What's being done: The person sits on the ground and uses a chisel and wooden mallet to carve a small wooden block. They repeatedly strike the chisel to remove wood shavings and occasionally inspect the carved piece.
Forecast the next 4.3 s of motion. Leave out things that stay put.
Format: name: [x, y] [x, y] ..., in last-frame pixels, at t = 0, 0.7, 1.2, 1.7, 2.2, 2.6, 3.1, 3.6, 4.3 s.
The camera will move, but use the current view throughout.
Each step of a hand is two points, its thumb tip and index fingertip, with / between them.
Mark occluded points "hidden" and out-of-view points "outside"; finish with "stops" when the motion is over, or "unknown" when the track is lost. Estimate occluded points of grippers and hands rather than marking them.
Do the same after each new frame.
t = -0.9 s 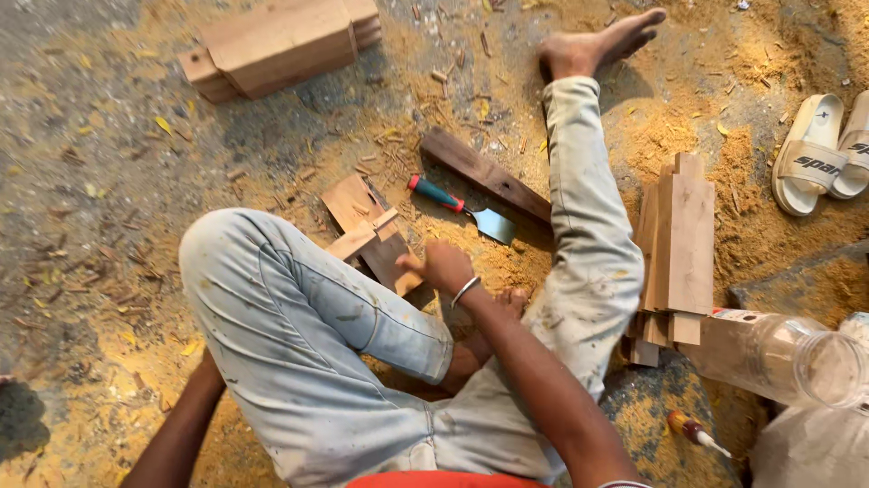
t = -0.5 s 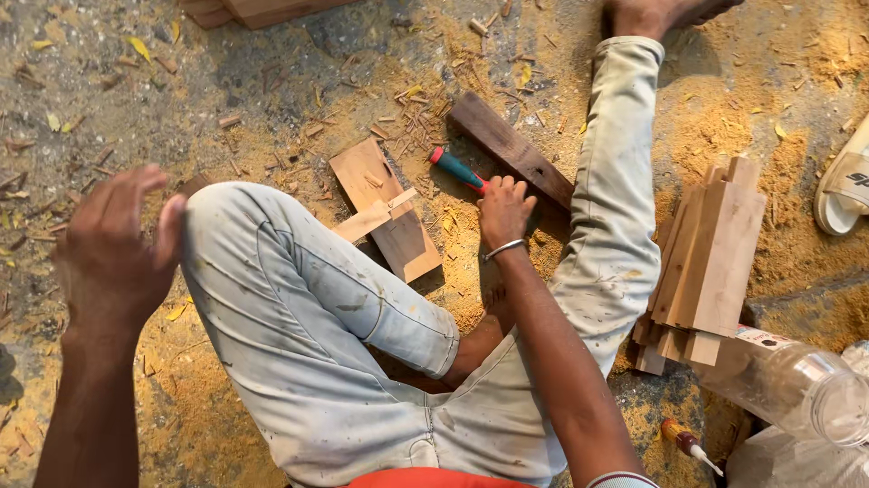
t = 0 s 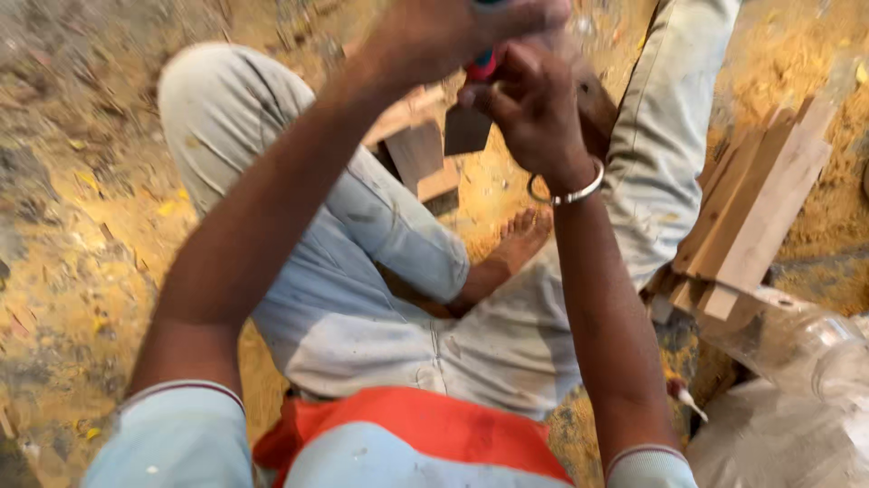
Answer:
chisel with teal and red handle: [479, 70] outside [434, 41] [441, 42] [439, 36] [439, 43] [440, 48] [430, 51] [393, 57]
dark wooden bar mallet: [592, 106] [567, 65] [556, 79] outside outside outside outside [523, 23] [553, 139]
left hand: [552, 3]/[515, 12] outside/[420, 33] [484, 54]/[432, 72] [487, 56]/[445, 74] [491, 49]/[445, 64] [498, 55]/[451, 72] [494, 56]/[450, 72] [486, 54]/[461, 39] [445, 68]/[410, 82]
right hand: [468, 94]/[471, 70] [499, 67]/[537, 64] [546, 97]/[577, 120] [589, 167]/[616, 126] [591, 144]/[671, 73] unknown

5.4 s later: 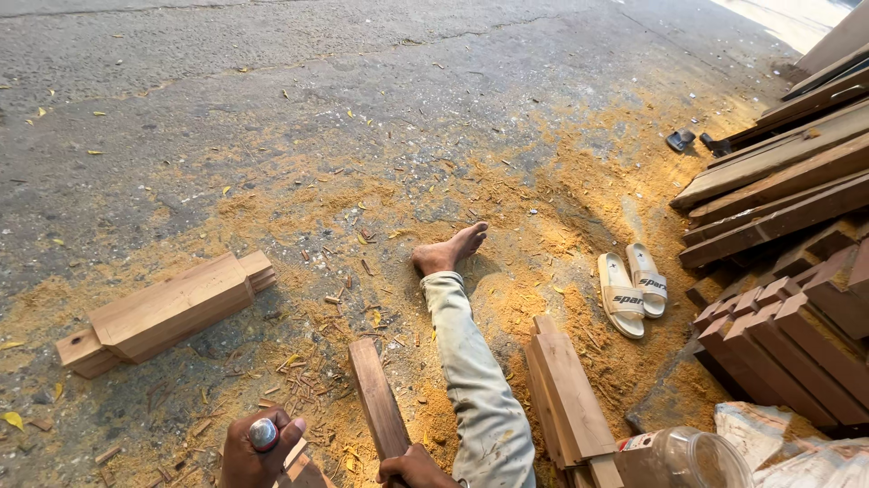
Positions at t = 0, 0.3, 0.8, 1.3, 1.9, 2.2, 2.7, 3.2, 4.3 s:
chisel with teal and red handle: [263, 435] [211, 444] [250, 414] [257, 403] [279, 411] [283, 405] [277, 415] [274, 420] [342, 355]
dark wooden bar mallet: [382, 411] [393, 433] [398, 428] [399, 426] [452, 362] [461, 284] [487, 380] [469, 275] [445, 387]
left hand: [302, 421]/[287, 446] [258, 421]/[245, 443] [286, 402]/[272, 424] [289, 397]/[277, 417] [307, 406]/[291, 429] [311, 400]/[297, 422] [309, 408]/[288, 432] [304, 413]/[290, 433] [357, 353]/[347, 365]
right hand: [378, 471]/[382, 478] [386, 473]/[391, 482] [395, 469]/[396, 478] [399, 465]/[400, 474] [440, 402]/[417, 368] [414, 370]/[424, 346] [469, 401]/[467, 365] [415, 415]/[421, 393] [431, 473]/[431, 468]

